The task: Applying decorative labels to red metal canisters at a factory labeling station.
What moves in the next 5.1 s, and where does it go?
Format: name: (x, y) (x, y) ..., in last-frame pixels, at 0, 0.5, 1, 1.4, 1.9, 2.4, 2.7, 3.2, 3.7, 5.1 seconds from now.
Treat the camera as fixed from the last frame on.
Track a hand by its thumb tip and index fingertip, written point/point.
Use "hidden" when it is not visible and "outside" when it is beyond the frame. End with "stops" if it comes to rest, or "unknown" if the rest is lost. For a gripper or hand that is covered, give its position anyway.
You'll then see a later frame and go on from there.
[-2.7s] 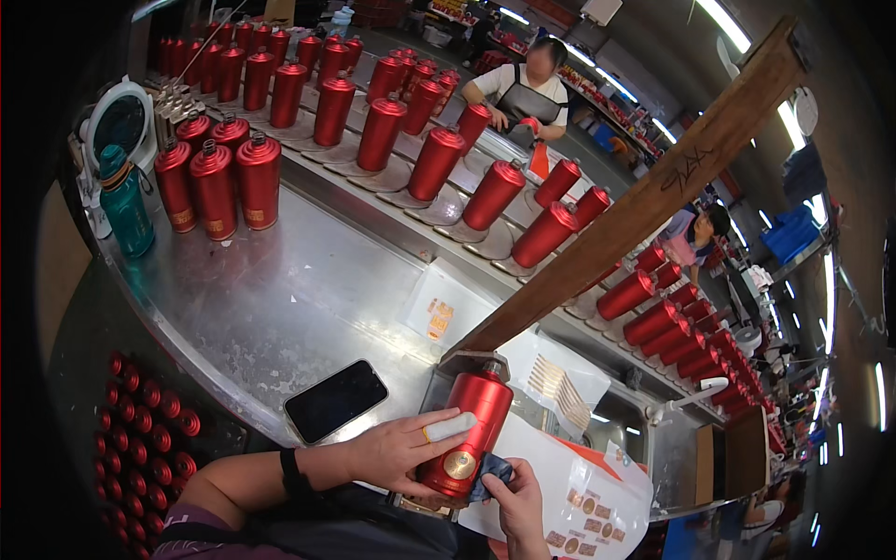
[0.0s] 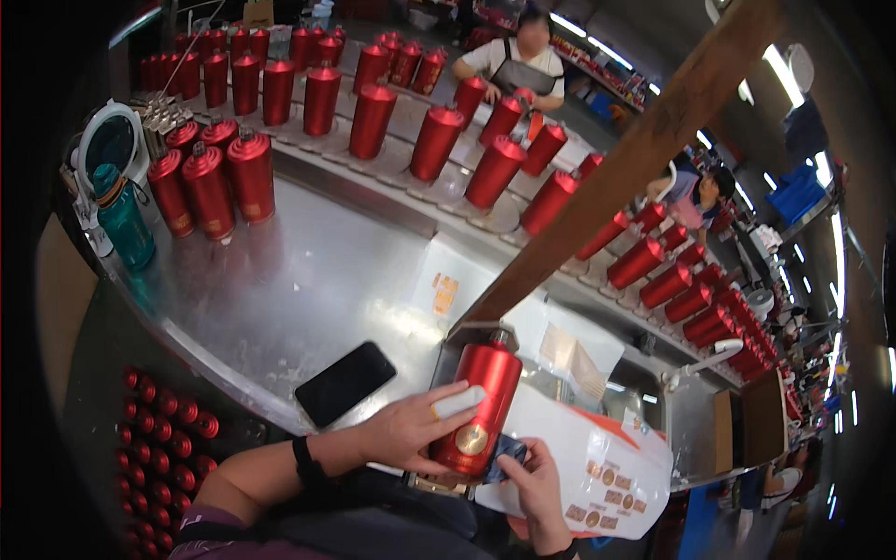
red metal canister with round gold emblem: (476, 409) (461, 392) (460, 381) (460, 381) (460, 381) (460, 381) (460, 381) (460, 381) (460, 381) (438, 374)
dark blue squeegee card: (505, 456) (571, 415) (625, 419) (633, 431) (620, 451) (602, 449) (595, 440) (507, 392) (490, 410) (631, 379)
gold Chinese-character label: (444, 293) (444, 293) (444, 293) (444, 293) (435, 266) (430, 266) (431, 251) (487, 273) (496, 321) (605, 348)
left hand: (449, 469)/(477, 411) (432, 447)/(460, 391) (435, 362)/(435, 308) (442, 280)/(420, 245) (432, 271)/(418, 240) (429, 269)/(414, 265) (427, 269)/(416, 269) (459, 297)/(455, 290) (470, 336)/(473, 327) (413, 441)/(416, 339)
right hand: (499, 458)/(511, 445) (587, 394)/(574, 392) (635, 384)/(621, 403) (643, 396)/(628, 412) (632, 412)/(613, 429) (610, 409)/(593, 428) (601, 396)/(584, 414) (481, 343)/(484, 309) (475, 357)/(472, 330) (620, 349)/(618, 342)

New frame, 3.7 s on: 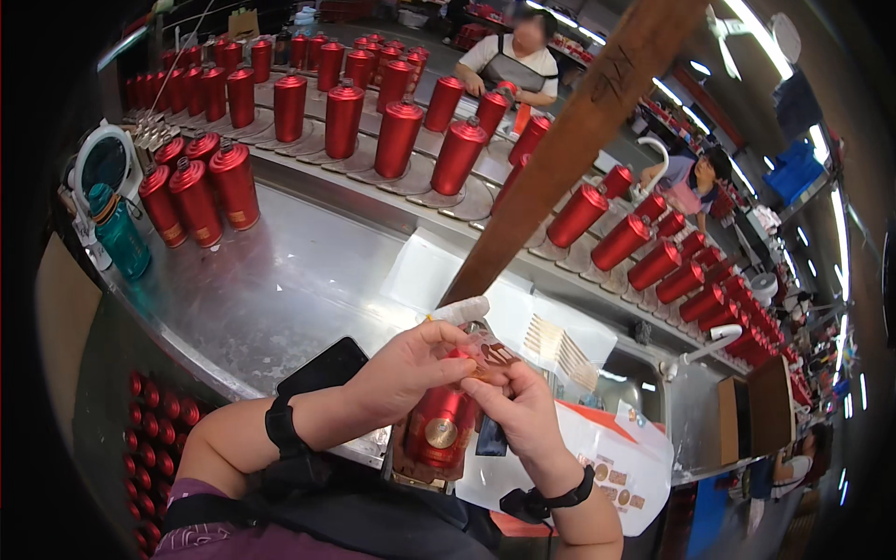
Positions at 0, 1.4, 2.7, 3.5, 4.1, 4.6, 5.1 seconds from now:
red metal canister with round gold emblem: (444, 417) (438, 391) (450, 389) (445, 387) stops
dark blue squeegee card: (491, 435) (635, 380) (516, 394) (506, 391) stops
gold Chinese-character label: (493, 353) (608, 352) (461, 371) (452, 366) stops
left hand: (466, 362)/(469, 352) (416, 462)/(412, 358) (472, 396)/(426, 325) (467, 395)/(423, 324) (462, 399)/(422, 319) stops
right hand: (473, 382)/(468, 352) (623, 351)/(621, 343) (481, 368)/(483, 359) (472, 362)/(476, 354) (472, 355)/(475, 349) stops

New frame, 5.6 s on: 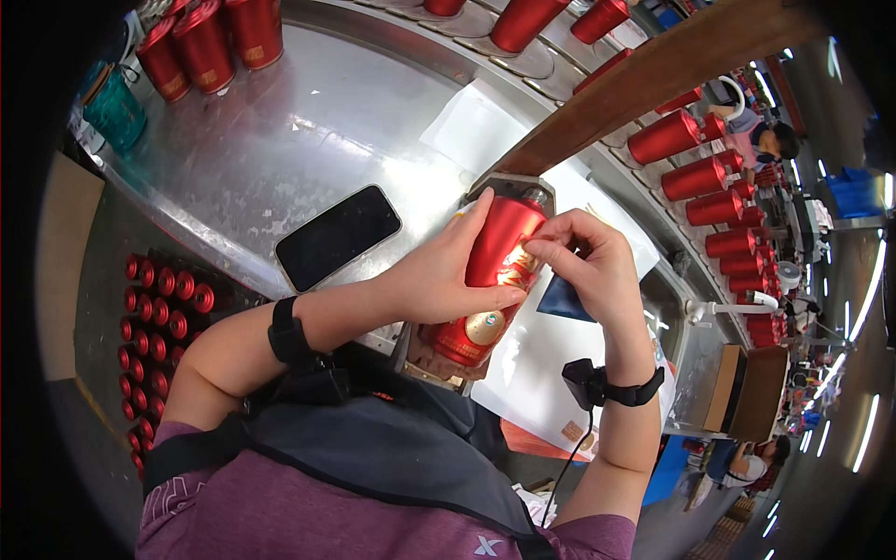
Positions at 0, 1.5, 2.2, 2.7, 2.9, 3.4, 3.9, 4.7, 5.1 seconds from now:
left hand: (516, 300)/(480, 194) (512, 297)/(484, 200) (513, 291)/(484, 199) (512, 291)/(486, 198) (511, 291)/(486, 201) (522, 256)/(496, 193) (521, 246)/(505, 200) (528, 229)/(512, 205) (529, 231)/(509, 200)

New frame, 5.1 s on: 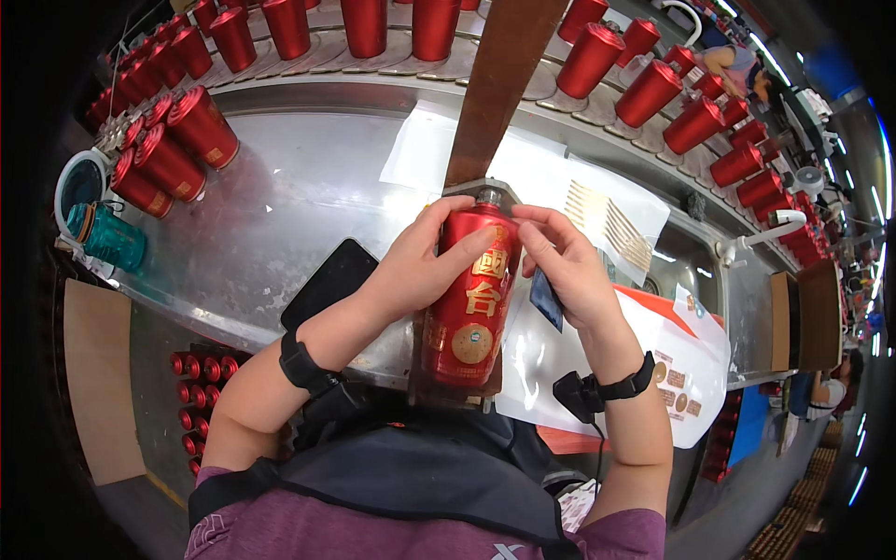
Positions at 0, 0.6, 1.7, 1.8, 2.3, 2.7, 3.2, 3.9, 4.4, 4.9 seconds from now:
dark blue squeegee card: (546, 300) (524, 341) (520, 341) (516, 339) (519, 338) (517, 340) (515, 345) (520, 356) (520, 354) (522, 348)
gold Chinese-character label: (487, 274) (470, 267) (468, 267) (468, 268) (467, 268) (467, 267) (467, 268) (467, 266) (470, 266) (475, 266)
left hand: (491, 236)/(473, 210) (471, 275)/(454, 210) unknown
right hand: (521, 229)/(514, 214) (510, 267)/(510, 240) (497, 279)/(510, 236) (496, 269)/(508, 236) (502, 267)/(510, 237) (500, 269)/(507, 234) (496, 275)/(508, 237) (485, 304)/(512, 240) (491, 297)/(513, 240) (496, 290)/(514, 243)

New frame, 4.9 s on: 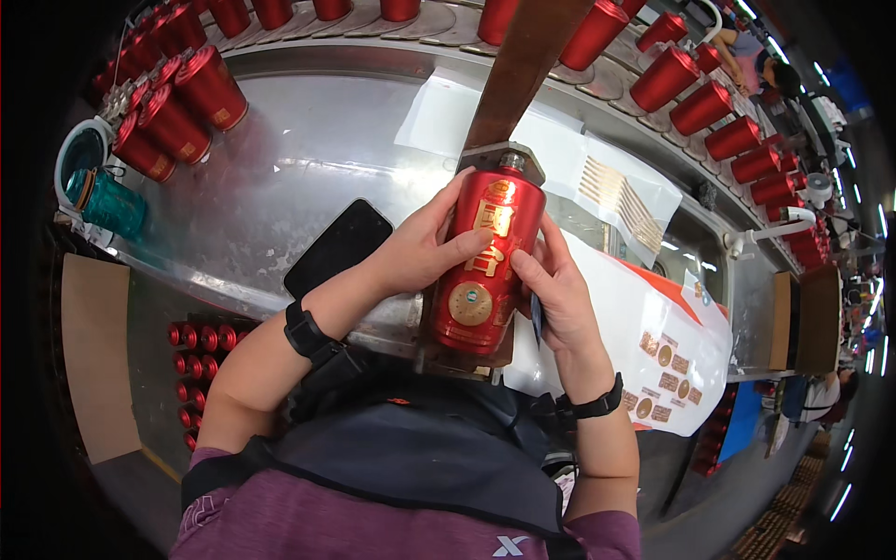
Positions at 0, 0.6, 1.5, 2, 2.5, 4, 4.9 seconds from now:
red metal canister with round gold emblem: (487, 260) (489, 261) (494, 258) (494, 261) (498, 268) (497, 260) (442, 260)
dark blue squeegee card: (536, 316) (543, 308) (542, 324) (548, 323) (549, 330) (546, 321) (490, 324)
gold Chinese-character label: (491, 230) (493, 230) (511, 227) (509, 233) (512, 241) (514, 236) (459, 232)
left hand: (491, 235)/(476, 175) (491, 236)/(477, 175) (490, 263)/(470, 181) (495, 195)/(488, 168) (511, 197)/(489, 179) (524, 214)/(499, 192) (435, 211)/(458, 196)
right hand: (514, 254)/(530, 209) (521, 241)/(530, 207) (516, 260)/(532, 216) (516, 272)/(536, 220) (515, 282)/(535, 226) (515, 274)/(535, 225) (458, 263)/(481, 221)

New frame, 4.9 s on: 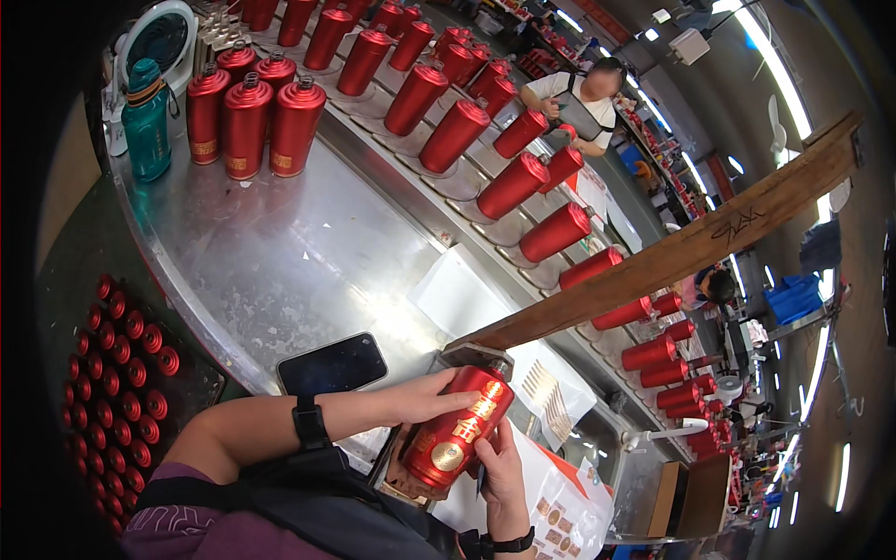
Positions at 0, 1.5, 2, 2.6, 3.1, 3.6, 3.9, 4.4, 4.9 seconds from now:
dark blue squeegee card: (482, 477) (518, 376) (493, 429) (483, 435) (522, 410) (471, 431) stops
gold Chinese-character label: (477, 412) (476, 400) (470, 400) (467, 397) (467, 399) (469, 394) (472, 402) stops
left hand: (476, 397)/(477, 382) (463, 415)/(474, 368) (463, 392)/(468, 373) (460, 387)/(467, 374) (457, 389)/(465, 370) (459, 388)/(469, 367) (452, 382)/(466, 368) stops
right hand: (478, 436)/(489, 406) (510, 382)/(513, 365) (478, 438)/(487, 420) (472, 443)/(478, 428) (515, 410)/(520, 394) (482, 442)/(479, 420) (473, 446)/(470, 424) stops

